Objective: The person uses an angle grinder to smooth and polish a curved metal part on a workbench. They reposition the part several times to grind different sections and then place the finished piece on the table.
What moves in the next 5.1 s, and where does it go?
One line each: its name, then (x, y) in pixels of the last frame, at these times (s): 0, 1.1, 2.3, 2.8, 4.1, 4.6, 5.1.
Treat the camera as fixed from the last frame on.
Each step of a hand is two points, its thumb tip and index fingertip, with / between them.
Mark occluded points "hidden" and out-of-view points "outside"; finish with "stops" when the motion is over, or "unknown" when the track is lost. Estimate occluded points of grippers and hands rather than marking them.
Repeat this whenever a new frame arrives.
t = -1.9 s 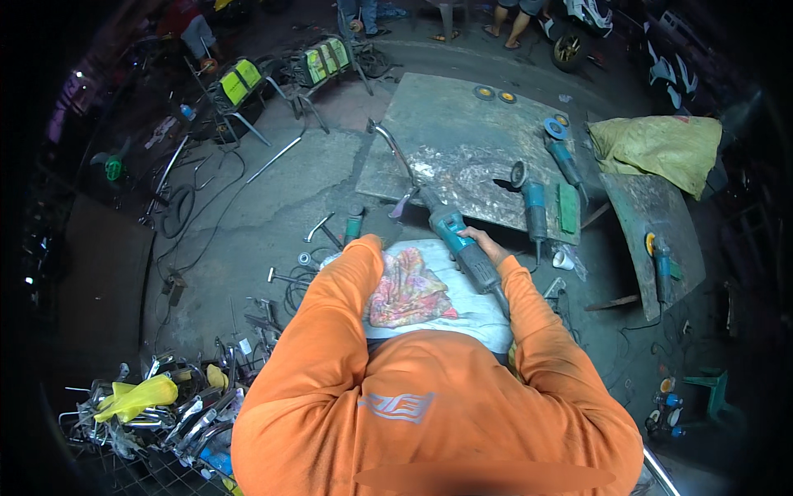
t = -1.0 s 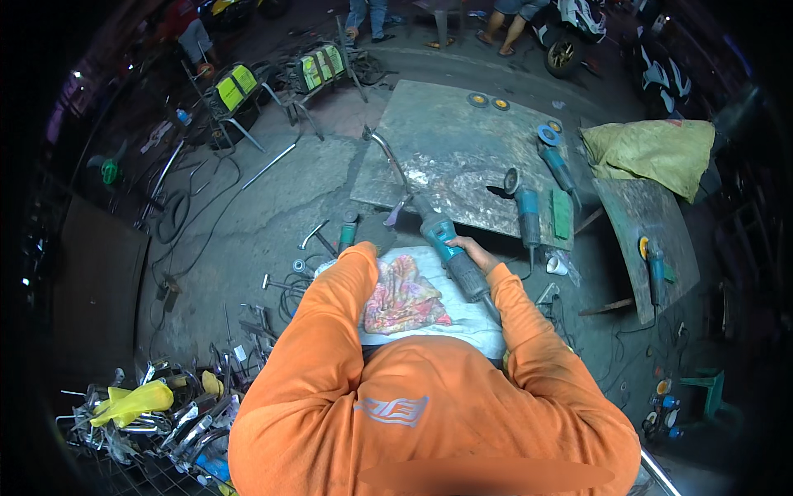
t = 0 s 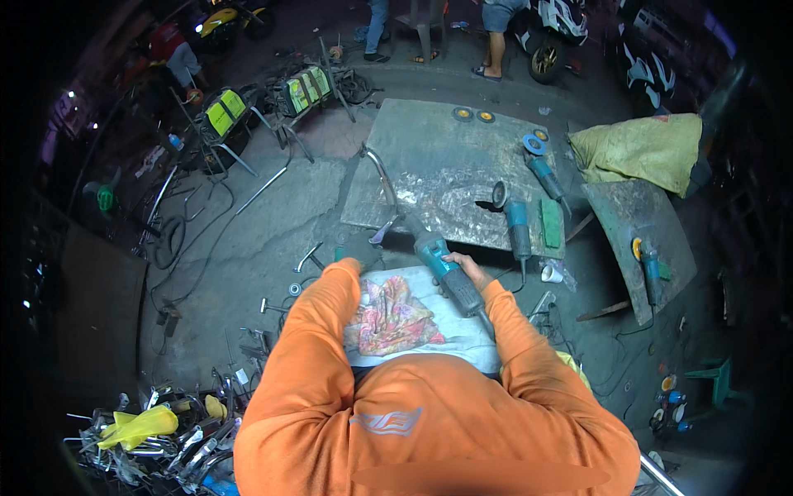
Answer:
teal straight die grinder: (434, 253) (456, 254) (455, 248) (450, 244) (465, 271) (464, 262) (462, 262)
curved chrome metal part: (390, 193) (402, 201) (415, 197) (401, 194) (436, 211) stops
left hand: (382, 249)/(376, 238) (356, 232)/(365, 214) (367, 217)/(371, 211) (364, 245)/(367, 233) (413, 187)/(418, 172) stops
right hand: (446, 255)/(435, 266) (469, 263)/(459, 262) (463, 257)/(461, 255) (460, 253)/(461, 248) (473, 282)/(468, 278) (470, 272)/(465, 265) (470, 272)/(465, 268)

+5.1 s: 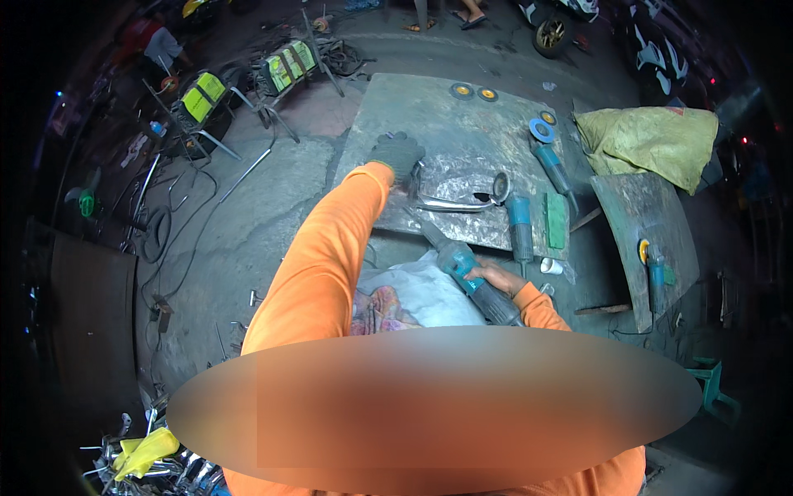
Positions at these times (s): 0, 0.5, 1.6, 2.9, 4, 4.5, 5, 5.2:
teal straight die grinder: (457, 262) (460, 262) (477, 275) (521, 297) (512, 298) (510, 305) (504, 302) (505, 278)
curved chrome metal part: (425, 203) (423, 201) (421, 198) (435, 164) (434, 204) (435, 181) (444, 175) (460, 165)
left hand: (408, 173)/(415, 158) (422, 161)/(428, 156) (425, 163)/(424, 145) (425, 154)/(422, 159) (407, 224)/(417, 226) (403, 203)/(399, 205) (410, 208)/(403, 210) (442, 218)/(435, 212)
right hand: (466, 275)/(461, 267) (470, 273)/(466, 267) (482, 294)/(480, 285) (521, 317)/(506, 312) (513, 311)/(502, 311) (512, 312)/(502, 310) (521, 298)/(494, 303) (527, 277)/(498, 282)

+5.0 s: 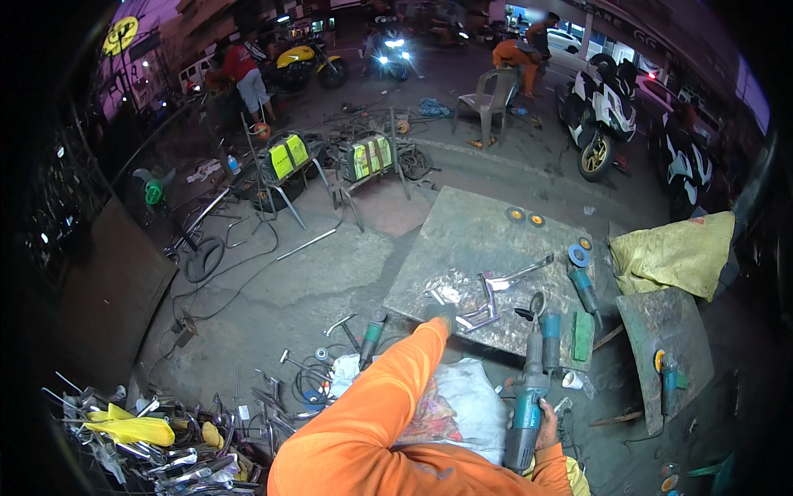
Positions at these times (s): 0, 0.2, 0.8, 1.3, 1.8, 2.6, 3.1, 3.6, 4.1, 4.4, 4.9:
teal straight die grinder: (532, 394) (536, 375) (452, 296) (339, 233) (436, 237) (460, 248) stops
curved chrome metal part: (491, 289) (506, 281) stops
left hand: (456, 314)/(449, 315) (482, 327)/(477, 321) (476, 320)/(468, 305) (331, 264)/(320, 235) (428, 258)/(419, 240) (439, 276)/(432, 258) (407, 293)/(390, 275) (401, 285)/(396, 285) (405, 308)/(416, 296) (393, 341)/(394, 326) (376, 354)/(372, 349)
right hand: (544, 398)/(519, 402) (551, 380)/(525, 383) (529, 307)/(505, 301) (498, 379)/(501, 380) (460, 390)/(474, 375) (461, 391)/(476, 378) (460, 389)/(475, 376) (471, 382)/(482, 375) (477, 359)/(486, 352) (491, 376)/(504, 378) (521, 376)/(537, 373)

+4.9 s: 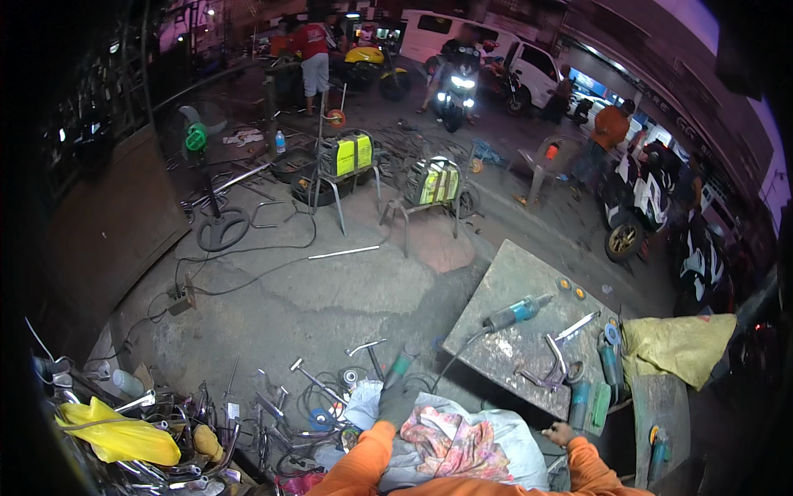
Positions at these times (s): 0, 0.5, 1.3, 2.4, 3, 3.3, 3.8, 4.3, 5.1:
left hand: (419, 391)/(410, 384) (493, 425)/(488, 412) (496, 421)/(487, 415) (475, 405)/(475, 384) (477, 403)/(470, 391) stops
right hand: (539, 433)/(551, 432) (550, 414)/(555, 412) (546, 382)/(570, 358) (464, 392)/(463, 399) (486, 385)/(487, 386) (495, 398)/(499, 398) stops

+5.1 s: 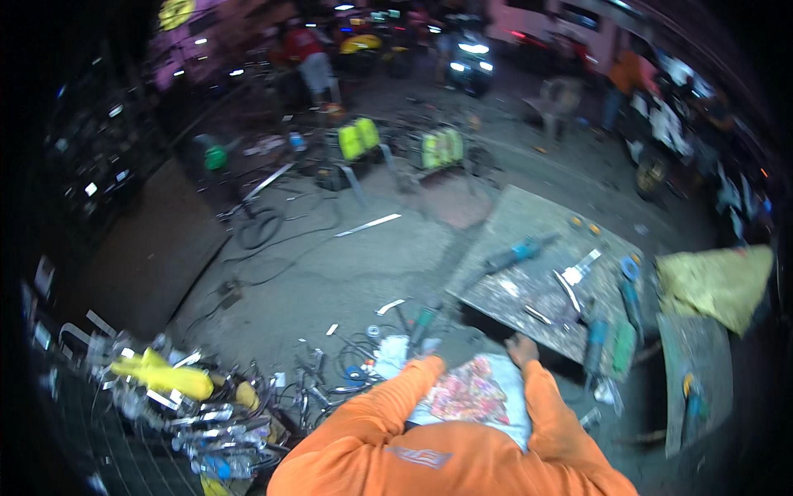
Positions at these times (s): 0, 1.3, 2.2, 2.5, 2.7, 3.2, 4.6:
left hand: (481, 342)/(478, 337) (483, 341)/(478, 340) (487, 343)/(482, 339) (545, 436)/(554, 432) outside outside outside

